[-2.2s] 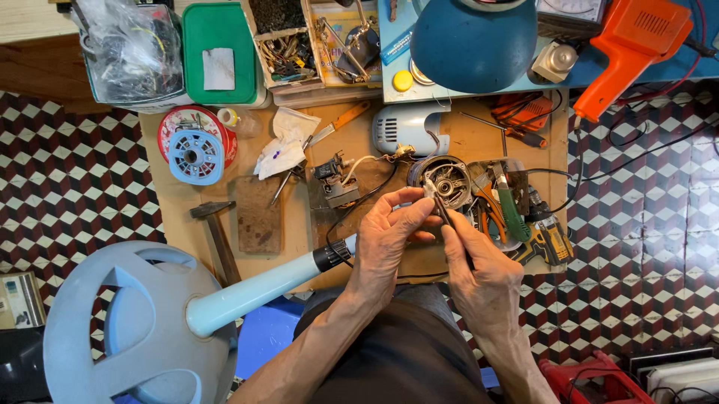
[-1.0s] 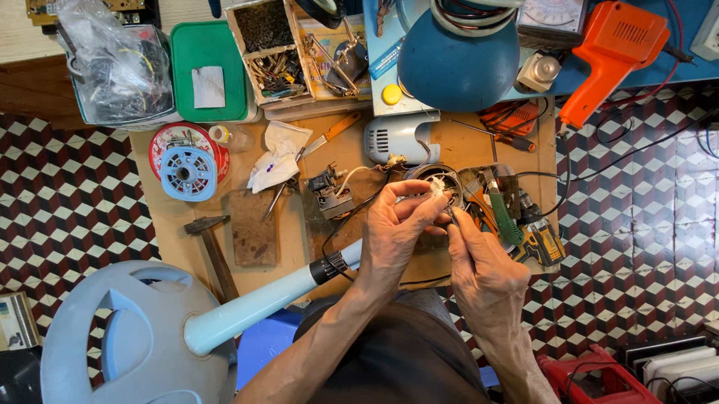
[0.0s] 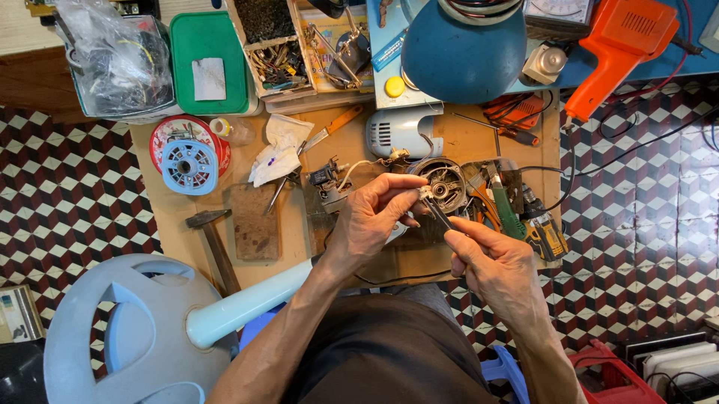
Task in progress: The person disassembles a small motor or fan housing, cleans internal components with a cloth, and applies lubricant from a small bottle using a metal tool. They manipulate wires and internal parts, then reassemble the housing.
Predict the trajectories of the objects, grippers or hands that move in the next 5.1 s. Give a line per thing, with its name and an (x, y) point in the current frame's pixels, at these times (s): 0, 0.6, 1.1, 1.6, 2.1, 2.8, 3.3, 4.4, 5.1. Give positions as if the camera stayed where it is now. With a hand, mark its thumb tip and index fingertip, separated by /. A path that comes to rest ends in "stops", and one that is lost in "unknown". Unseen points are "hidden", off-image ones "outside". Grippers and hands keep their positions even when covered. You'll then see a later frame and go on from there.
metal tweezers: (440, 215) (460, 220) (443, 236) (445, 252) (445, 258) (415, 213) (387, 188) (369, 180) hidden
small white tissue wad: (426, 192) (445, 194) (429, 214) (433, 231) (432, 236) (400, 197) (370, 180) (358, 177) (356, 181)
motor stator with copper windings: (330, 187) (330, 187) (330, 187) (329, 177) (330, 177) (354, 171) (361, 171) (358, 173) (356, 177)
left hand: (412, 194)/(424, 183) (340, 185)/(336, 155) (319, 212)/(289, 189) (352, 199)/(314, 153) (358, 196)/(321, 162) (331, 147)/(355, 159) (334, 150)/(354, 158) (332, 154)/(350, 162) (333, 159)/(350, 165)
right hand: (455, 237)/(450, 221) (470, 242)/(464, 226) (453, 258)/(450, 242) (454, 276)/(452, 259) (453, 281)/(451, 265) (425, 230)/(420, 219) (397, 189)/(409, 203) (380, 180)/(394, 185) (375, 188)/(383, 195)

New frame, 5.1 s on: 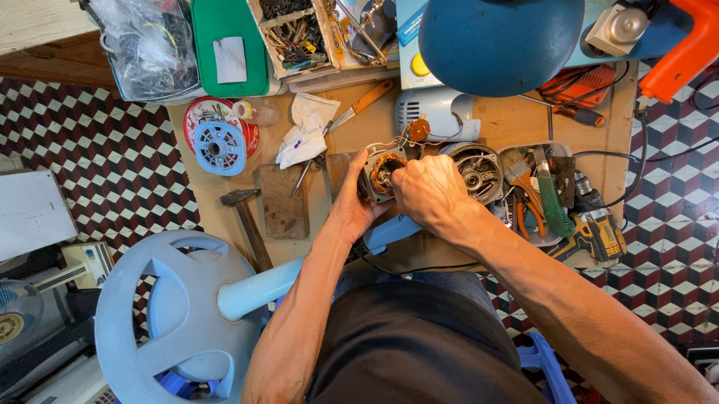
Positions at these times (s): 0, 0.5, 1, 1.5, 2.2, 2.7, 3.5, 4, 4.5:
metal tweezers: hidden hidden hidden (399, 183) (405, 183) (424, 187) (438, 223) (421, 215) (419, 217)
small white tissue wad: (386, 175) (384, 177) (385, 178) (385, 180) (390, 176) (405, 174) (422, 205) (406, 195) (401, 198)
left hand: (361, 152)/(382, 155) (362, 152)/(384, 157) (362, 156)/(383, 159) (359, 155)/(381, 157) (356, 155)/(382, 159) (350, 154)/(375, 161) (340, 153)/(381, 157) stops
right hand: (405, 183)/(415, 191) (411, 195)/(417, 195) (403, 181)/(415, 191) (410, 191)/(428, 199) (415, 187)/(431, 202) (437, 198)/(446, 212) (446, 239)/(449, 240) (431, 238)/(433, 234) (426, 234)/(434, 234)

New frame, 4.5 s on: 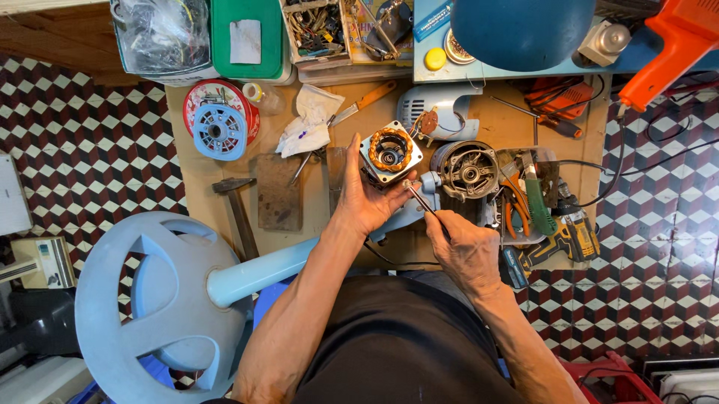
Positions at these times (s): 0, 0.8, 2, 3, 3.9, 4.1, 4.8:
metal tweezers: (422, 202) (429, 191) (425, 202) (425, 204) (516, 177) (493, 166) (433, 164)
right hand: (429, 218)/(436, 219) (432, 200)/(441, 207) (428, 218)/(438, 217) (431, 220)/(443, 221) (504, 176)/(496, 166) (483, 167)/(476, 158) (416, 168)/(421, 154)

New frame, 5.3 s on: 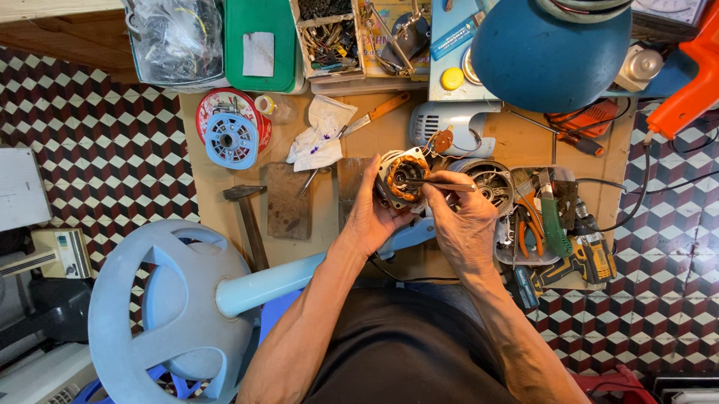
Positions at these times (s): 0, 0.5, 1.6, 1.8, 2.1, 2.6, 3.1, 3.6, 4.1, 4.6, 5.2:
metal tweezers: (444, 185) (454, 184) (605, 176) (681, 125) (655, 86) (680, 126) (479, 233) (480, 228) (475, 223) (464, 220) (448, 221)
right hand: (427, 188)/(433, 176) (435, 186)/(439, 178) (603, 180)/(611, 175) (671, 121)/(677, 118) (642, 85)/(655, 81) (660, 120)/(671, 115) (465, 235)/(473, 221) (469, 228)/(477, 218) (463, 225)/(472, 216) (449, 220)/(458, 210) (436, 219)/(445, 212)

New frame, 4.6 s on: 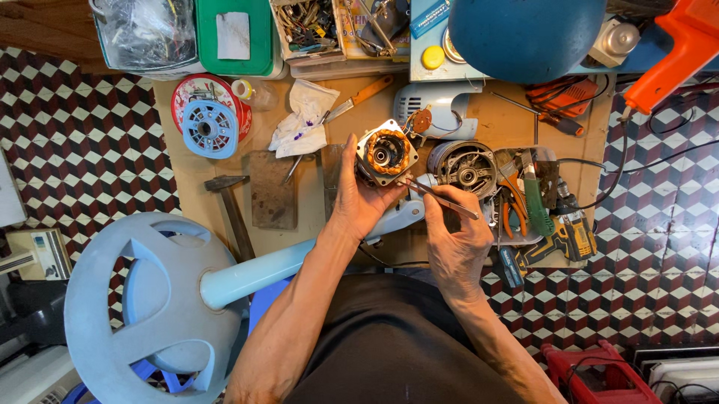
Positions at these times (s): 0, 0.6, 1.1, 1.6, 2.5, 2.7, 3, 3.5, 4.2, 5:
metal tweezers: (442, 199) (426, 199) (465, 204) (417, 176) (415, 174) (413, 178) (414, 177) (415, 179) (415, 180) (425, 179)
small white tissue wad: (404, 180) (402, 179) (408, 174) (390, 169) (389, 169) (388, 168) (388, 168) (387, 168) (390, 173) hidden
motor stator with copper windings: (386, 153) (383, 153) (384, 158) (385, 164) stops
left hand: (346, 139)/(385, 143) (344, 145)/(380, 145) (344, 148)/(381, 149) (347, 151)/(384, 151) (350, 154)/(381, 153) (358, 157)/(389, 156) (351, 154)/(380, 152) stops
right hand: (427, 199)/(435, 189) (414, 198)/(422, 191) (451, 207)/(461, 196) (401, 178)/(404, 170) (397, 174)/(401, 170) (396, 174)/(400, 170) (397, 175)/(402, 169) (401, 178)/(407, 170) (400, 183)/(403, 171) (409, 177)/(414, 170)

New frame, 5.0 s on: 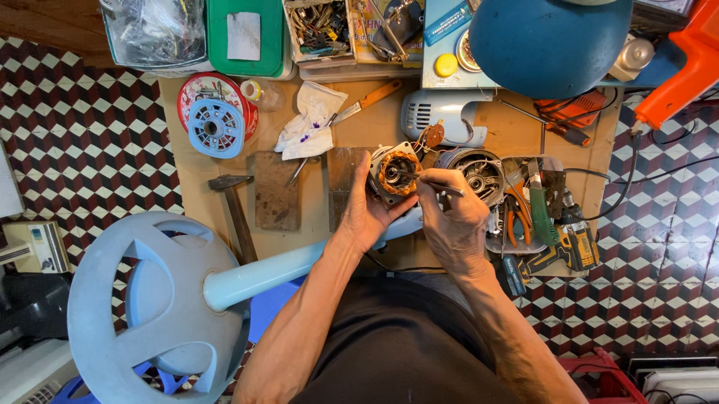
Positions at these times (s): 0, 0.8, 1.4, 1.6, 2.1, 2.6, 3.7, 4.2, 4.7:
metal tweezers: (438, 186) (524, 185) (527, 201) (527, 206) (531, 201) (540, 190) (449, 175) (455, 176) (485, 185)
small white tissue wad: hidden (451, 168) (457, 182) (457, 187) (460, 182) (469, 169) (417, 168) (418, 166) (426, 170)
motor stator with copper windings: (395, 173) (394, 174) (399, 169) (399, 168) (401, 169) (376, 155) (381, 145) (374, 137) (383, 159)
left hand: (362, 156)/(393, 159) (364, 157)/(388, 157) (420, 203)/(383, 142) (412, 196)/(390, 143) (411, 203)/(387, 142) (403, 182)/(351, 137) (358, 121)/(366, 125) (355, 112)/(362, 117) (359, 137)/(378, 146)
right hand: (421, 183)/(427, 177) (526, 185)/(536, 178) (532, 202)/(540, 196) (531, 204)/(540, 198) (535, 201)/(543, 195) (542, 190)/(552, 184) (437, 177)/(440, 169) (447, 180)/(451, 168) (475, 189)/(485, 177)

